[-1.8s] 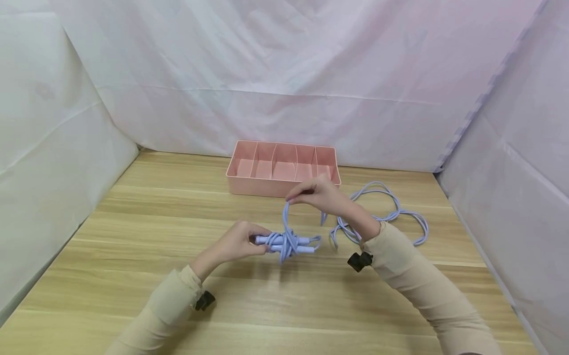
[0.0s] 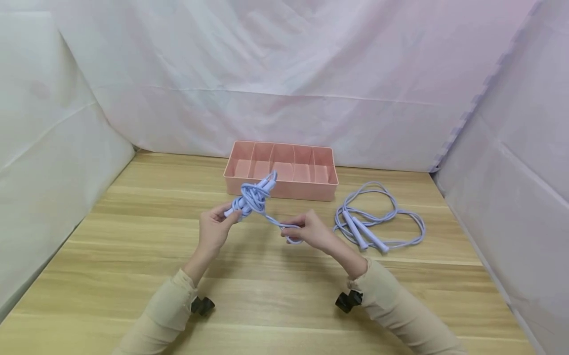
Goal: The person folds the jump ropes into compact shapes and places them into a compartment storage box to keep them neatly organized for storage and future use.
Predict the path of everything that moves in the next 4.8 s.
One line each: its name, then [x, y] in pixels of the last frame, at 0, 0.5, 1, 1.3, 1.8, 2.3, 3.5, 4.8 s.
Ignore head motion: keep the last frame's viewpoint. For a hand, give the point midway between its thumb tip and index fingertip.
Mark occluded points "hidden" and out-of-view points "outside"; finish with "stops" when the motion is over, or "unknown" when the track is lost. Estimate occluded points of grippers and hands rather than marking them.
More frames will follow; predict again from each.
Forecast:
light blue jump rope: [253, 197] [257, 203] [266, 217] [272, 232] [271, 239] [270, 236] [269, 223] [272, 220]
left hand: [239, 210] [245, 214] [252, 226] [253, 238] [249, 244] [250, 241] [247, 230] [253, 227]
right hand: [282, 230] [284, 231] [284, 233] [284, 231] [277, 224] [283, 213] [294, 211] [298, 204]

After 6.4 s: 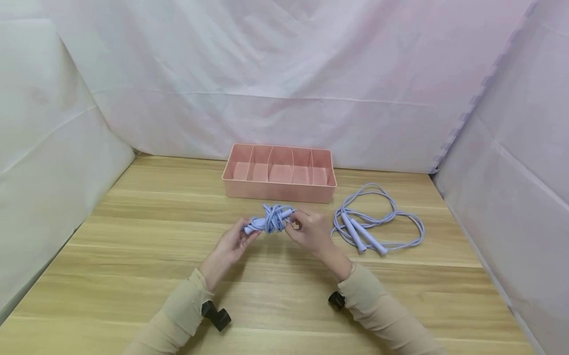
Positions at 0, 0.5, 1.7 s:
light blue jump rope: [272, 220] [270, 212] [282, 186]
left hand: [251, 224] [250, 221] [271, 204]
right hand: [291, 223] [281, 219] [282, 191]

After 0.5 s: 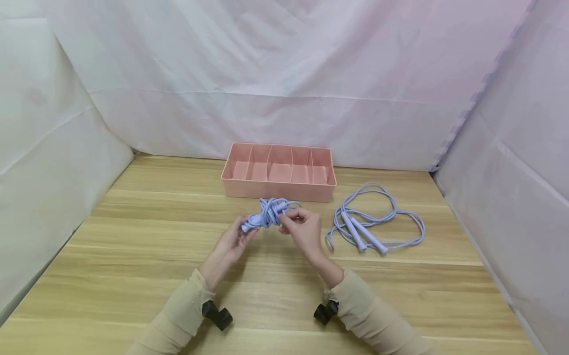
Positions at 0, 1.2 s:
light blue jump rope: [269, 212] [282, 186]
left hand: [249, 221] [270, 204]
right hand: [280, 218] [281, 190]

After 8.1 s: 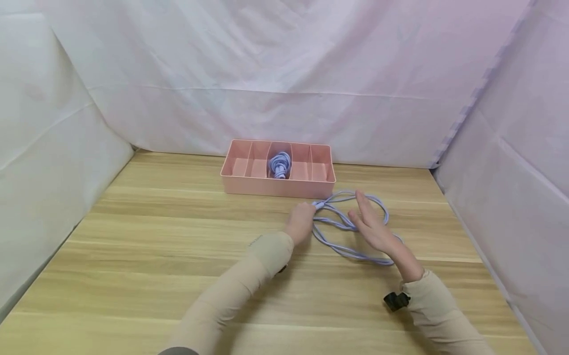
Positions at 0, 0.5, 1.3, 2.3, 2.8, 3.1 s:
light blue jump rope: [321, 209] [317, 203] [292, 231] [295, 230] [281, 199] [255, 166]
left hand: [312, 216] [311, 213] [290, 247] [286, 255] [281, 224] [265, 189]

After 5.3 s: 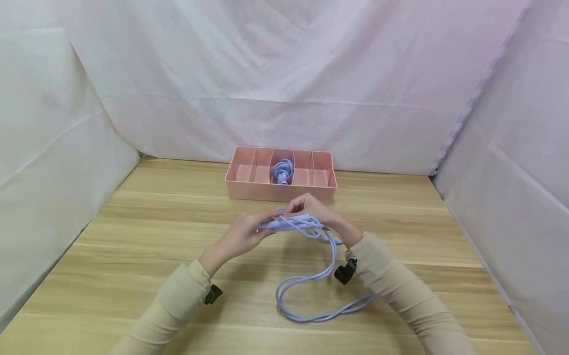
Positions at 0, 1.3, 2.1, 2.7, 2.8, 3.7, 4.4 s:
light blue jump rope: [296, 224] [254, 190] [279, 227] [297, 243] [299, 245] [286, 209] [269, 192]
left hand: [279, 224] [248, 201] [262, 234] [279, 245] [278, 246] [274, 220] [261, 208]
right hand: [285, 219] [304, 225] [290, 222] [290, 209] [293, 211] [282, 208] [275, 218]

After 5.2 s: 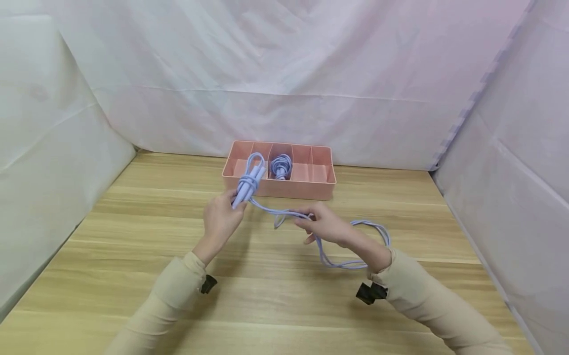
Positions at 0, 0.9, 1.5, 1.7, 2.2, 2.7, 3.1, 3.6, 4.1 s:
light blue jump rope: [249, 183] [283, 238] [299, 246] [298, 237] [281, 199] [264, 185] [244, 180] [249, 189] [277, 229]
left hand: [243, 198] [262, 249] [282, 252] [284, 241] [272, 209] [257, 198] [239, 191] [235, 208] [253, 241]
right hand: [291, 222] [292, 208] [291, 198] [290, 198] [287, 209] [284, 215] [288, 218] [294, 217] [285, 212]

